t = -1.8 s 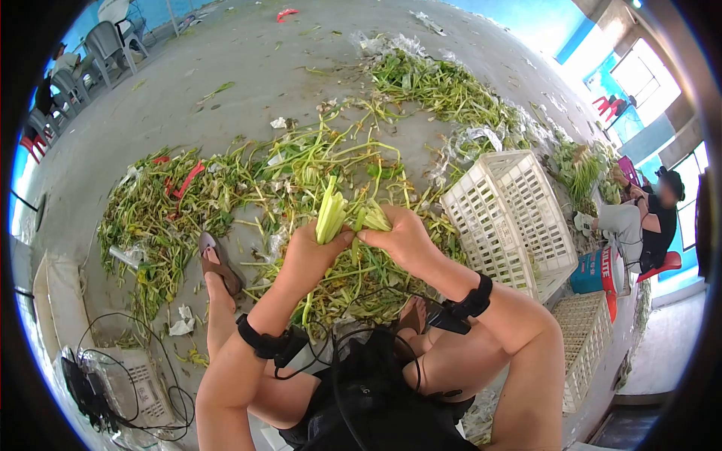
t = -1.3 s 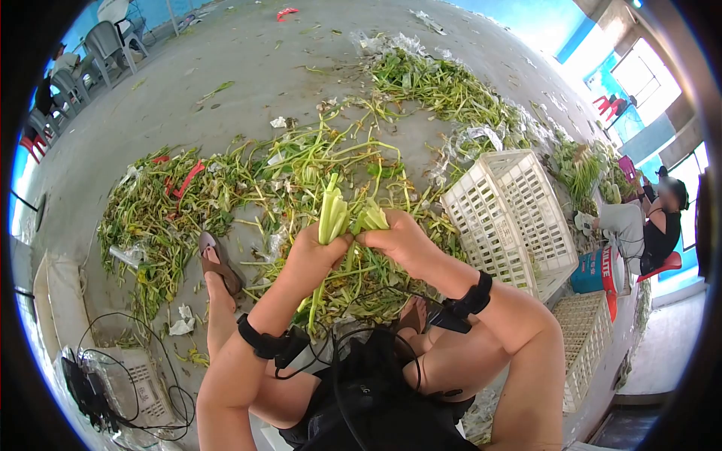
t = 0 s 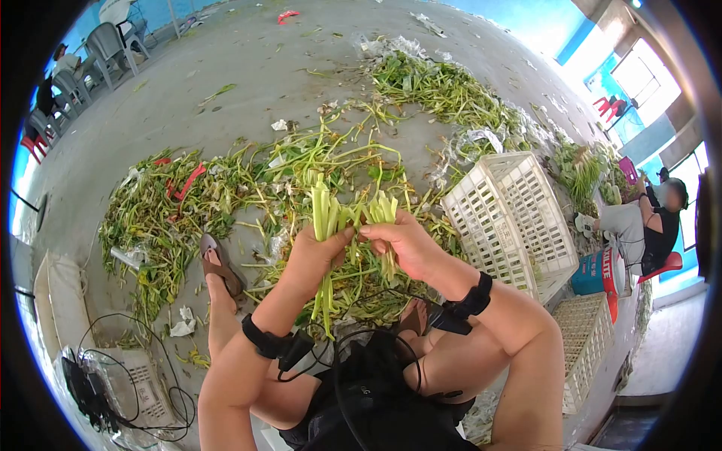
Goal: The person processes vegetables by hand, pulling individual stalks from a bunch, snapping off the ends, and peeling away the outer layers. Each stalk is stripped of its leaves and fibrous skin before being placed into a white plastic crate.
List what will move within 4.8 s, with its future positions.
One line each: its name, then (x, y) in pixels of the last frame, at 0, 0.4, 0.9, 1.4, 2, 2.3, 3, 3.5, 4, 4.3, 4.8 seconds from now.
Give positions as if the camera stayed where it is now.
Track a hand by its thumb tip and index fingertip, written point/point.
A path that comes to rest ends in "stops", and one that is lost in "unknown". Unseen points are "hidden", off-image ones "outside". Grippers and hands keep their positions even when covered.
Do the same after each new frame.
pale green stalk piece: (357, 221) (367, 221) (358, 227) (362, 217) (362, 214) (359, 217) (354, 236) (356, 237) (356, 239) (355, 241) (367, 225)
left hand: (350, 230)/(349, 230) (340, 225)/(345, 224) (354, 234)/(355, 232) (353, 236)/(351, 233) (349, 233)/(350, 233) (350, 233)/(349, 233) (346, 235)/(349, 231) (352, 234)/(354, 232) (352, 230)/(353, 230) (351, 227)/(352, 229) (339, 219)/(342, 222)
right hand: (365, 228)/(363, 225) (375, 215)/(372, 217) (367, 220)/(372, 216) (362, 224)/(368, 224) (364, 225)/(367, 222) (362, 230)/(365, 227) (363, 235)/(365, 235) (365, 238)/(367, 238) (370, 232)/(371, 237) (372, 227)/(371, 236) (378, 218)/(376, 223)

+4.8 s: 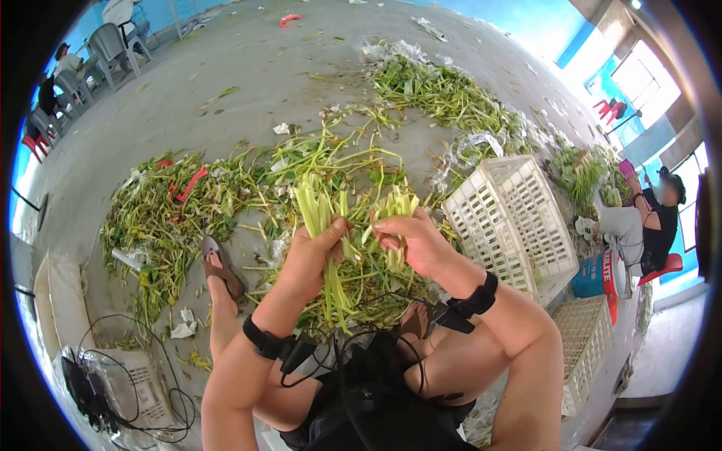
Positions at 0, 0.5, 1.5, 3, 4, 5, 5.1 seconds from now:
bunch of long green stalks: (324, 231) (339, 232) (333, 234) (320, 231) (316, 237) (339, 237) (339, 236)
bunch of short stalk pieces: (397, 220) (387, 216) (397, 220) (405, 213) (410, 212) (366, 255) (365, 262)
left hand: (342, 222)/(344, 225) (364, 236)/(362, 236) (358, 236)/(357, 235) (340, 233)/(344, 237) (340, 235)/(346, 236) (350, 255)/(347, 254) (346, 257)/(345, 256)
right hand: (381, 221)/(378, 226) (368, 218)/(369, 230) (388, 200)/(378, 208) (384, 205)/(385, 207) (385, 202)/(386, 205) (377, 253)/(367, 241) (374, 259)/(365, 248)

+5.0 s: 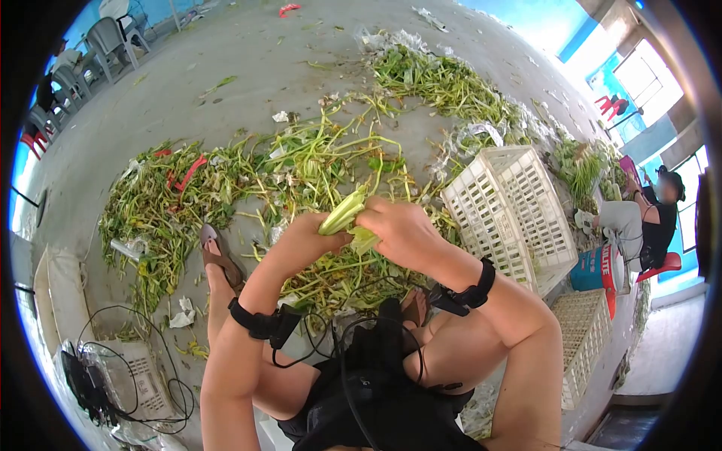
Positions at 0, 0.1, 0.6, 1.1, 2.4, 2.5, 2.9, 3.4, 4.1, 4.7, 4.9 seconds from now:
bunch of long green stalks: (337, 220) (337, 219) (336, 218) (306, 210) (329, 208) (332, 209) (326, 210) (327, 209) stops
bunch of short stalk pieces: (364, 238) (363, 245) (371, 232) (399, 204) (388, 197) (387, 197) (387, 197) (387, 196) (395, 190) (385, 197) (386, 195)
pale green stalk piece: (357, 203) (357, 204) (361, 209) (366, 215) (364, 195) stops
left hand: (348, 238)/(345, 238) (344, 240)/(343, 240) (354, 237)/(352, 239) (327, 194)/(333, 195) (354, 219)/(353, 214) stops
right hand: (375, 236)/(365, 224) (372, 243)/(363, 231) (363, 243)/(365, 231) (378, 194)/(372, 198) (366, 210)/(371, 205) (366, 211)/(373, 208) (370, 210)/(375, 209) (370, 211)/(372, 205) (372, 199)/(374, 199) (365, 210)/(364, 204) (366, 210)/(365, 205)

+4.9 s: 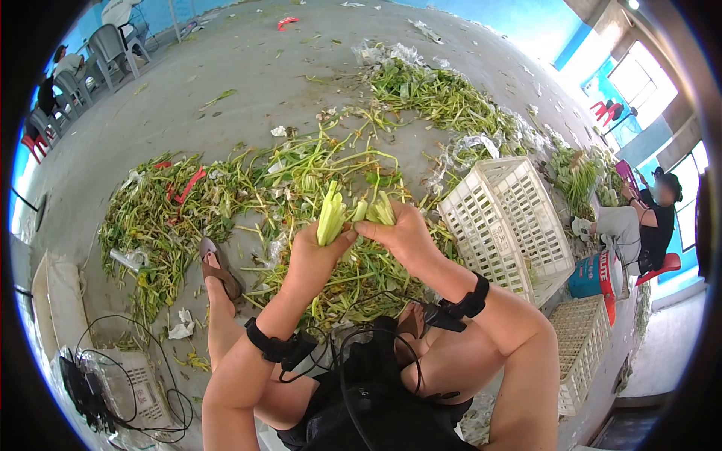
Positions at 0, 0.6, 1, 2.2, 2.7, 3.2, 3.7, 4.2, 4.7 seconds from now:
bunch of long green stalks: (329, 225) (334, 227) (328, 225) (314, 222) (323, 223) (315, 231) (305, 228) (314, 224) (325, 227)
pale green stalk piece: (360, 213) (359, 214) (353, 217) (347, 219) (350, 218) (353, 229) (350, 229) (351, 218) (360, 214)
left hand: (351, 235)/(348, 230) (357, 237)/(353, 231) (348, 232)/(343, 227) (342, 226)/(338, 223) (348, 235)/(342, 226) (344, 235)/(341, 222) (334, 224)/(332, 212) (340, 226)/(341, 216) (357, 239)/(352, 207)
right hand: (362, 226)/(361, 221) (363, 222)/(364, 220) (361, 228)/(363, 226) (356, 237)/(361, 232) (362, 237)/(367, 228) (365, 235)/(367, 237) (370, 225)/(370, 229) (361, 230)/(364, 229) (368, 214)/(369, 216)

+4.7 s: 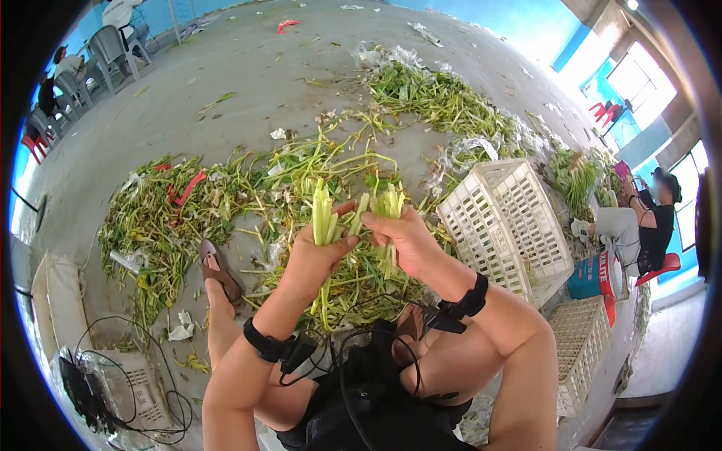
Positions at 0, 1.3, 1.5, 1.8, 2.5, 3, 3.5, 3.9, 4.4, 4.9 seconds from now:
pale green stalk piece: (359, 216) (344, 251) (358, 237) (357, 220) (352, 227) (353, 231) (358, 223) stops
left hand: (356, 241)/(350, 209) (342, 219)/(351, 217) (339, 224)/(346, 230) (358, 238)/(355, 235) (349, 233)/(350, 231) (349, 231)/(355, 233) (353, 235)/(353, 235) (351, 233)/(350, 234) stops
right hand: (367, 216)/(367, 218) (355, 232)/(360, 229) (370, 213)/(372, 213) (364, 222)/(370, 222) (365, 219)/(365, 218) (367, 222)/(370, 223) (364, 223)/(371, 225) (362, 226)/(369, 228) (361, 227)/(366, 229) (365, 222)/(373, 227)

